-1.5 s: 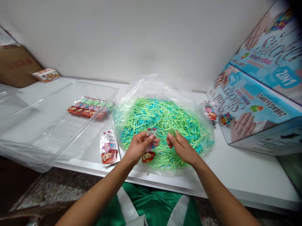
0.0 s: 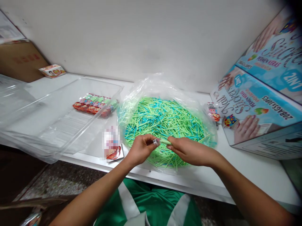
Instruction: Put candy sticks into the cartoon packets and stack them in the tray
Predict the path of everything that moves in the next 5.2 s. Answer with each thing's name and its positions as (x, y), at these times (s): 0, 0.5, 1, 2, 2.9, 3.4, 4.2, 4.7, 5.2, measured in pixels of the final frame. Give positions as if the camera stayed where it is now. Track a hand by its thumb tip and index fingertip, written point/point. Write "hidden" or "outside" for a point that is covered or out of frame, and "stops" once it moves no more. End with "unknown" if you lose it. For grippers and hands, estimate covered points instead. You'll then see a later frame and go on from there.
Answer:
cartoon candy packet: (155, 143) (161, 149) (152, 168) (154, 167) (155, 169) (155, 169) (154, 161) (151, 140) (109, 110)
bunch of green candy sticks: (165, 143) (163, 141) (161, 140) (161, 143) (162, 144) (162, 143) (162, 140) (155, 138) (111, 104)
left hand: (161, 144)/(160, 145) (166, 151)/(165, 150) (164, 146)/(162, 151) (163, 146)/(161, 152) (164, 147)/(163, 153) (165, 148)/(165, 155) (162, 144)/(161, 149) (157, 149)/(154, 131) (112, 114)/(109, 104)
right hand: (169, 148)/(172, 151) (169, 149)/(158, 140) (167, 131)/(162, 127) (165, 142)/(165, 142) (165, 142)/(163, 140) (166, 143)/(162, 138) (163, 143)/(164, 142) (167, 137)/(165, 140) (168, 125)/(168, 128)

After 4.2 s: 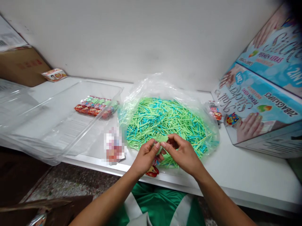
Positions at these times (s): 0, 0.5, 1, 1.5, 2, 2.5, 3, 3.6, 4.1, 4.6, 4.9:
cartoon candy packet: (155, 162) (151, 140) (108, 112) (93, 104) (90, 106) hidden hidden hidden hidden hidden hidden
bunch of green candy sticks: (162, 140) (155, 139) (110, 106) (97, 98) hidden hidden hidden hidden hidden hidden hidden
cartoon candy packet: hidden hidden hidden hidden (112, 145) (112, 145) (114, 146) (122, 158) (139, 169) (142, 170) (138, 161)
left hand: (162, 144)/(161, 149) (157, 150)/(154, 131) (111, 116)/(109, 106) (96, 102)/(92, 96) (100, 102)/(96, 98) (109, 139)/(105, 142) (105, 140)/(104, 143) (114, 148)/(116, 144) (143, 155)/(145, 157) (143, 150)/(143, 151) (141, 143)/(142, 142)
right hand: (164, 143)/(164, 143) (166, 137)/(165, 140) (167, 126)/(167, 128) (164, 129)/(165, 130) (160, 126)/(161, 129) (157, 139)/(157, 141) (166, 150)/(165, 152) (147, 158)/(147, 146) (157, 159)/(159, 164) (159, 144)/(161, 144) (164, 140)/(166, 142)

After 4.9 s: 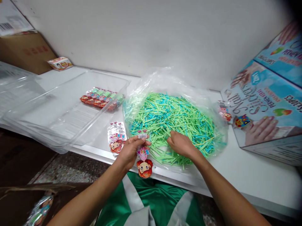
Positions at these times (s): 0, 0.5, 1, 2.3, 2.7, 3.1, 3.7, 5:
cartoon candy packet: (144, 156) (158, 109) (165, 103) (162, 136) (160, 140) (171, 149) (160, 163) (163, 164)
bunch of green candy sticks: (168, 140) (166, 123) (171, 129) (174, 136) (171, 140) (170, 144) (166, 141) (170, 144)
left hand: (148, 139)/(148, 138) (163, 110)/(165, 107) (170, 103)/(172, 102) (169, 140)/(165, 140) (164, 142)/(164, 141) (174, 153)/(174, 156) (170, 145)/(169, 151) (172, 146)/(172, 152)
right hand: (170, 137)/(171, 139) (171, 128)/(168, 128) (173, 134)/(171, 135) (176, 142)/(180, 145) (176, 148)/(177, 148) (179, 152)/(164, 137) (172, 134)/(167, 134) (175, 141)/(174, 141)

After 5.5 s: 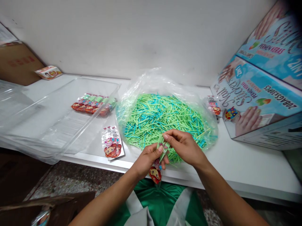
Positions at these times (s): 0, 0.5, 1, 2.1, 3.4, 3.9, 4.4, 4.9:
cartoon candy packet: (157, 165) (157, 166) (157, 165) (148, 135) (84, 104) hidden hidden hidden
bunch of green candy sticks: (162, 147) (162, 146) (162, 145) (152, 132) hidden hidden hidden hidden
cartoon candy packet: hidden hidden hidden hidden (109, 143) (109, 143) (111, 144) (137, 161)
left hand: (164, 147)/(166, 154) (164, 147)/(166, 156) (164, 148)/(167, 155) (152, 146)/(152, 132) (92, 101)/(89, 95) (92, 116)/(94, 115) (104, 139)/(102, 143) (129, 155)/(127, 154)
right hand: (165, 136)/(163, 140) (164, 139)/(161, 139) (165, 141)/(161, 139) (163, 130)/(162, 132) (162, 127)/(163, 124) (154, 135)/(153, 134) (166, 146)/(163, 145) (140, 163)/(141, 163)

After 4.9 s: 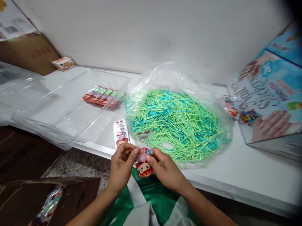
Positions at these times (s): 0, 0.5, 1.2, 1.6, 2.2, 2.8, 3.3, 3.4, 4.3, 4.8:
cartoon candy packet: (144, 156) (151, 174) (160, 166) (160, 166) (153, 124) (171, 94) (168, 98) (168, 98) (161, 97) (160, 127)
bunch of green candy sticks: hidden hidden hidden hidden (186, 120) (180, 114) (187, 110) (180, 113) (171, 119) (179, 122)
left hand: (137, 150)/(134, 149) (162, 175)/(165, 179) (165, 169)/(165, 170) (162, 170)/(165, 173) (157, 119)/(158, 119) (176, 95)/(176, 98) (173, 96)/(173, 95) (174, 97)/(173, 96) (167, 99)/(168, 101) (166, 116)/(165, 115)
right hand: (148, 158)/(148, 159) (187, 168)/(185, 166) (194, 158)/(191, 156) (187, 139)/(186, 140) (184, 123)/(187, 123) (185, 119)/(182, 121) (188, 105)/(181, 110) (183, 108)/(176, 110) (181, 121)/(178, 123) (178, 127)/(180, 131)

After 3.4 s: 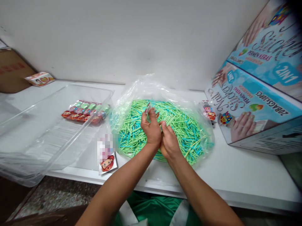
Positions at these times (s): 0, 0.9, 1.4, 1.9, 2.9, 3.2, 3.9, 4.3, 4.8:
cartoon candy packet: (149, 111) (141, 112) (143, 143) (147, 148) (145, 165) (144, 163) (147, 165) (147, 165) (147, 161)
bunch of green candy sticks: (162, 125) (155, 131) (161, 135) (154, 149) (159, 145) (157, 148) (158, 149) (158, 150) (158, 153)
left hand: (154, 111)/(154, 109) (147, 114)/(148, 115) (147, 131)/(148, 129) (151, 140)/(152, 139) (153, 153)/(151, 152) (151, 153)/(151, 154) (153, 154)/(154, 152) (154, 154)/(154, 155) (154, 157)/(156, 156)
right hand: (164, 120)/(159, 122) (165, 133)/(162, 135) (161, 140)/(163, 144) (161, 151)/(161, 153) (163, 151)/(168, 154) (162, 154)/(169, 157) (163, 155)/(169, 158) (163, 156)/(168, 159) (166, 158)/(168, 160)

